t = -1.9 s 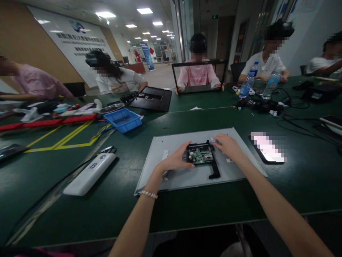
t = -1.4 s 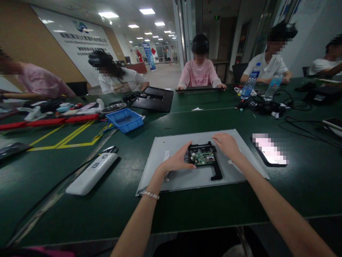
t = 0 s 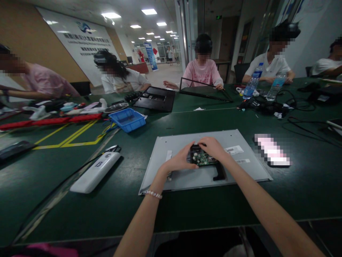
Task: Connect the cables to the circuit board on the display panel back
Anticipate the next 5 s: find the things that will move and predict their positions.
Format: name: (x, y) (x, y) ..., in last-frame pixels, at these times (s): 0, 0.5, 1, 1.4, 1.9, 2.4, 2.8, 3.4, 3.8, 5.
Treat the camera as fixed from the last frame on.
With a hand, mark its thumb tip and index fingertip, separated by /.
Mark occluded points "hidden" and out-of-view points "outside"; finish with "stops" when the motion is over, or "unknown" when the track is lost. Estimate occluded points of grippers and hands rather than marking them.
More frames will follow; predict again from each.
small white tape piece: (198, 144) (198, 144) (210, 140) (219, 143) stops
left hand: (196, 168)/(194, 141) (196, 168)/(195, 141) (197, 168)/(195, 142) (197, 169)/(194, 142) (190, 153)/(190, 138) (167, 151)/(173, 146) (168, 153)/(173, 148) (170, 155)/(175, 150) (171, 152)/(175, 151) (175, 149)/(178, 148)
right hand: (200, 145)/(197, 146) (201, 145)/(198, 146) (207, 138)/(203, 139) (225, 144)/(219, 144) (229, 145)/(224, 142) (239, 150)/(234, 147) (238, 146)/(234, 146) (233, 144)/(231, 143) (221, 147)/(218, 144) (223, 145)/(220, 146)

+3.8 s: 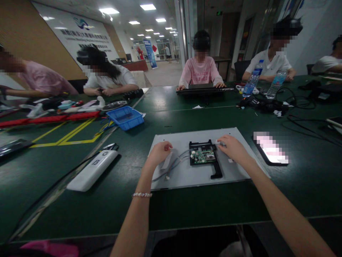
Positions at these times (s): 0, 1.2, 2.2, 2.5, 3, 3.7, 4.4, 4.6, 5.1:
long white tape strip: (167, 159) (172, 155) (170, 152) (170, 152) (170, 152) (171, 154) (172, 156) (173, 156) (176, 160)
small white tape piece: (217, 142) (216, 141) (216, 137) (205, 138) (196, 142) stops
left hand: (169, 151)/(172, 150) (172, 147)/(175, 147) (197, 165)/(195, 140) (196, 166)/(194, 139) (196, 167)/(194, 139) (187, 149)/(188, 137) (168, 147)/(169, 148) (170, 148)/(170, 150) (174, 152)/(176, 147)
right hand: (219, 145)/(216, 142) (221, 143)/(218, 145) (216, 138)/(213, 134) (205, 138)/(202, 137) (198, 143)/(195, 144) (212, 142)/(207, 141) (202, 158)/(196, 157) (200, 157)/(193, 154) (181, 191)/(176, 174)

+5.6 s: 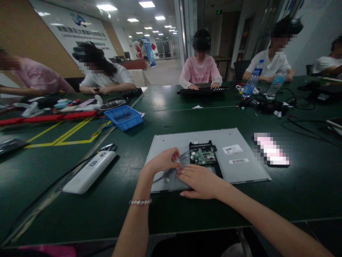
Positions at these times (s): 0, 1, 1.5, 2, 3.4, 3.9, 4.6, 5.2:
long white tape strip: (177, 163) (177, 161) (177, 160) (177, 160) (176, 162) (160, 160) (165, 157) (165, 157)
small white tape piece: (196, 142) (196, 142) (196, 142) (196, 142) (196, 142) (196, 142) (197, 141) (201, 135)
small white tape piece: (231, 162) (231, 162) (223, 153) (218, 155) (220, 157) (230, 150) hidden hidden
left hand: (179, 165)/(180, 159) (200, 156)/(203, 148) (211, 152)/(217, 148) (214, 158)/(220, 158) (177, 158)/(178, 155) (169, 151)/(169, 154) (198, 143)/(197, 145) (203, 136)/(201, 139)
right hand: (181, 196)/(178, 178) (235, 150)/(230, 145) (226, 151)/(225, 151) (220, 154)/(220, 154) (220, 159)/(218, 157) (231, 148)/(230, 148) (233, 144)/(230, 142) (233, 143)/(230, 142)

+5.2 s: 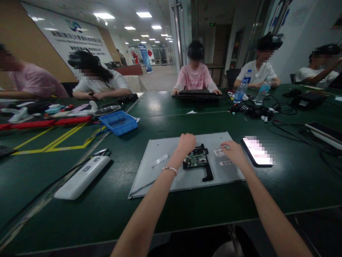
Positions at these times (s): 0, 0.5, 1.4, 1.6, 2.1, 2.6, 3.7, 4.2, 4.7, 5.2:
small white tape piece: (194, 140) (194, 142) (194, 143) (193, 143) (187, 147) stops
small white tape piece: hidden hidden hidden hidden hidden hidden (216, 157) (209, 159) stops
left hand: (196, 141)/(194, 143) (186, 156)/(184, 141) (191, 169)/(187, 146) (191, 169)/(187, 146) (191, 169)/(186, 146) (191, 169)/(186, 146) (201, 171)/(204, 157) (205, 171)/(209, 159) (206, 168)/(209, 163) (206, 168)/(210, 162)
right hand: (224, 147)/(221, 146) (221, 154)/(219, 151) (196, 146)/(194, 145) (195, 143)/(195, 145) (190, 149)/(190, 151) (194, 148)/(193, 147) (221, 155)/(218, 153) (212, 158)/(212, 156) (212, 159)/(212, 158) (212, 160)/(210, 159)

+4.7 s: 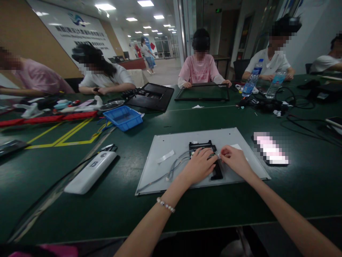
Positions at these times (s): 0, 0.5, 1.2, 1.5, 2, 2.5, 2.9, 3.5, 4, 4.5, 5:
long white tape strip: (166, 156) (166, 156) (171, 153) (167, 154) (174, 165) (179, 165) (177, 164) (179, 165) (178, 166) (180, 168) (176, 163)
left hand: (215, 165)/(218, 160) (214, 165)/(218, 159) (170, 155)/(179, 149) (170, 154)/(171, 154) (173, 156)/(172, 156) (173, 157)/(173, 153) (174, 154)/(176, 156) (176, 167)/(177, 165) (174, 163)/(176, 162) (177, 166)/(176, 162) (179, 166)/(178, 157)
right hand: (221, 155)/(220, 155) (221, 157)/(218, 156) (224, 154)/(220, 154) (224, 154)/(220, 154) (225, 153)/(220, 153) (197, 163)/(189, 159) (187, 177)/(181, 175) (184, 177)/(181, 175) (179, 201)/(177, 181) (184, 210)/(179, 185) (221, 151)/(217, 150)

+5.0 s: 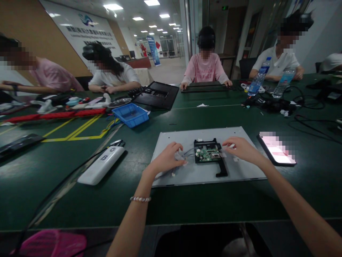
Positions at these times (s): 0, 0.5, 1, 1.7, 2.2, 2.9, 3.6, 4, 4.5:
long white tape strip: (181, 158) (180, 157) (177, 154) (177, 155) (177, 156) (177, 154) (179, 155) (176, 154) (173, 151)
small white tape piece: (200, 140) (200, 140) (200, 140) (201, 140) (224, 135) stops
small white tape piece: (223, 153) (223, 152) (239, 145) hidden hidden hidden hidden hidden hidden
left hand: (185, 161)/(184, 152) (180, 156)/(183, 154) (172, 148)/(176, 150) (175, 148)/(179, 146) (176, 147)/(180, 145) (174, 149)/(182, 148) (176, 154)/(180, 158) (193, 146)/(195, 135) (207, 155)/(201, 134)
right hand: (226, 148)/(222, 147) (225, 155)/(224, 154) (241, 145)/(240, 144) (200, 143)/(199, 137) (225, 135)/(223, 136) (236, 144)/(232, 142) (236, 140)/(233, 139) (227, 140)/(224, 138) (227, 137)/(225, 138)

